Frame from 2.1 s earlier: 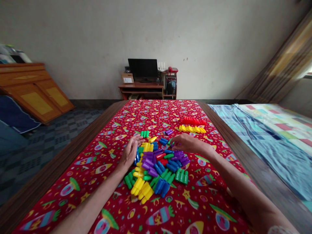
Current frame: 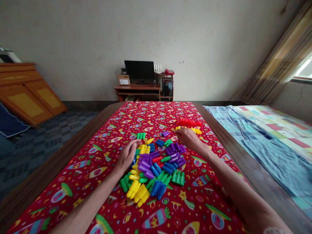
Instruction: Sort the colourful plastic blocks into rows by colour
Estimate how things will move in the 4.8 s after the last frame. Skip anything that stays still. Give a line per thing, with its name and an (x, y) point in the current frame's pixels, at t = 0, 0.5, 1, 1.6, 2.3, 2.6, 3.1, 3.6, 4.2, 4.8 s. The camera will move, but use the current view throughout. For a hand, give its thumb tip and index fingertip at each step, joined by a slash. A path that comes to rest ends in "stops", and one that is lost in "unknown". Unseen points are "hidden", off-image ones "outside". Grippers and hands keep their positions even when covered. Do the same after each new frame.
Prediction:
small purple block: (165, 135) (174, 132) (183, 130) (189, 140) (195, 152) (195, 152) (194, 149) hidden hidden hidden
right hand: (177, 135)/(176, 137) (161, 141)/(159, 139) (183, 134)/(175, 129) (193, 141)/(190, 136) (186, 143)/(179, 140) (185, 142)/(180, 139) (196, 152)/(191, 148) (187, 151)/(183, 146) (181, 153)/(176, 147) (172, 152)/(171, 151)

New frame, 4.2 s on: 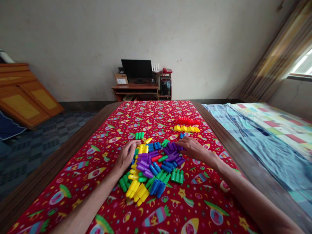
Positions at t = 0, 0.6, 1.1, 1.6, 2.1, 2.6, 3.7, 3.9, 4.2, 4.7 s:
small purple block: hidden hidden (196, 138) (198, 152) (201, 144) (203, 144) (200, 148) (199, 148) (202, 151) (200, 148)
wide purple block: (178, 147) (182, 148) (184, 148) (184, 148) (184, 148) (184, 148) (190, 147) stops
right hand: (179, 152)/(175, 146) (171, 151)/(170, 150) (191, 139)/(193, 138) (197, 156)/(195, 151) (202, 148)/(197, 143) (180, 154)/(177, 154) (194, 153)/(190, 144) (195, 154)/(190, 143) (202, 157)/(196, 145) (195, 153)/(191, 142)

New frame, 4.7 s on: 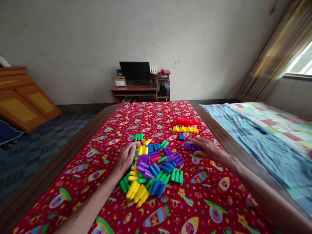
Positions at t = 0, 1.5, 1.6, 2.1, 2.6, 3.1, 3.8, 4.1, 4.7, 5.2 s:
small blue block: (156, 147) (159, 145) (170, 135) (186, 136) stops
small blue block: (150, 149) (150, 149) (150, 149) (150, 149) (150, 149) (151, 143) (194, 138) stops
small green block: (164, 144) (164, 144) (164, 144) (164, 144) (164, 144) (164, 144) (164, 144) (164, 144) (165, 144) (185, 153)
right hand: (194, 152)/(190, 142) (161, 147)/(157, 144) (170, 140)/(166, 137) (188, 140)/(187, 137) unknown

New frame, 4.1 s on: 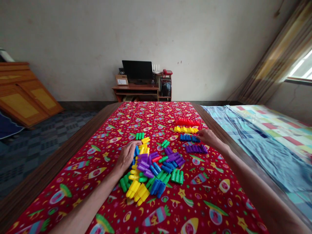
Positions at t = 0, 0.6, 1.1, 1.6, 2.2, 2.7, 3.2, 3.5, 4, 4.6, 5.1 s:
small green block: (165, 144) (166, 144) (186, 153) (190, 160) stops
wide green block: (177, 176) (177, 176) (177, 176) (177, 176) (176, 177) (201, 161) stops
small green block: (163, 159) (163, 159) (163, 159) (163, 159) (163, 159) (163, 159) (163, 159) (162, 159) (164, 150) (147, 147) (156, 158)
small red block: (156, 159) (156, 159) (156, 159) (156, 159) (156, 159) (156, 159) (156, 159) (156, 159) (156, 159) (157, 158) (148, 159)
left hand: (134, 143)/(140, 143) (135, 143)/(140, 143) (136, 143)/(141, 144) (136, 143)/(141, 144) (135, 143)/(141, 144) (136, 143)/(141, 144) (136, 143)/(141, 144) (136, 143)/(141, 144) (135, 142)/(140, 140) (150, 150)/(148, 154) (160, 160)/(158, 155)
right hand: (198, 136)/(198, 139) (172, 142)/(167, 144) (183, 154)/(184, 154) (189, 165)/(190, 162) (177, 185)/(178, 178) (205, 165)/(197, 159) (196, 165)/(189, 160) (168, 160)/(164, 162) (168, 150)/(165, 150) (164, 153)/(159, 151) (161, 162)/(153, 157)

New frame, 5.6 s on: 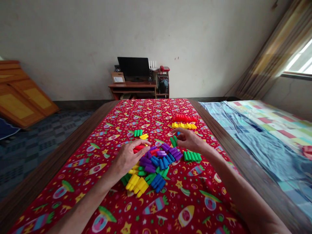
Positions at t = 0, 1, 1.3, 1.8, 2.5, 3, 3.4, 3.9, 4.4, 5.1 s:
small green block: (174, 141) (204, 157) stops
small red block: (139, 148) (153, 152) (158, 161) (166, 140) (190, 115) (191, 119) (191, 119) (191, 119) (191, 119) hidden
small red block: (154, 152) (154, 152) (154, 152) (154, 152) (154, 152) (154, 152) (154, 152) (152, 154) (147, 146) (182, 117)
left hand: (149, 148)/(149, 147) (154, 151)/(156, 143) (161, 162)/(157, 141) (154, 151)/(156, 142) (148, 147)/(153, 146) (147, 147)/(152, 145) (134, 140)/(138, 138) (131, 142)/(136, 140) (152, 149)/(149, 151) (143, 142)/(145, 140)
right hand: (178, 143)/(171, 137) (203, 151)/(202, 155) (164, 169)/(155, 156) (171, 145)/(170, 140) (192, 118)/(191, 118) (192, 118)/(191, 117) (172, 132)/(173, 135) (154, 154)/(153, 152) (151, 147)/(149, 146) (179, 120)/(177, 115)

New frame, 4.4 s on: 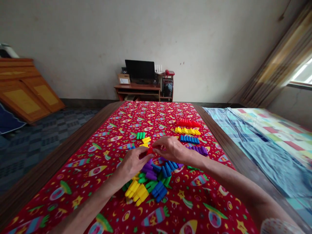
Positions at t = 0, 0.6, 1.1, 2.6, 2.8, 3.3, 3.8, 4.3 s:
small red block: (151, 151) (187, 122) (194, 121) (197, 125) stops
small purple block: (154, 151) (154, 151) (154, 151) (155, 146) (167, 136) (185, 147) stops
left hand: (155, 154)/(151, 155) (146, 146)/(148, 144) (143, 145)/(146, 146) (142, 148)/(143, 146) stops
right hand: (154, 151)/(152, 150) (184, 125)/(181, 120) (194, 122)/(191, 120) (160, 148)/(158, 148) (170, 135)/(166, 135) (185, 142)/(181, 142) (182, 150)/(181, 148) (177, 163)/(180, 160)

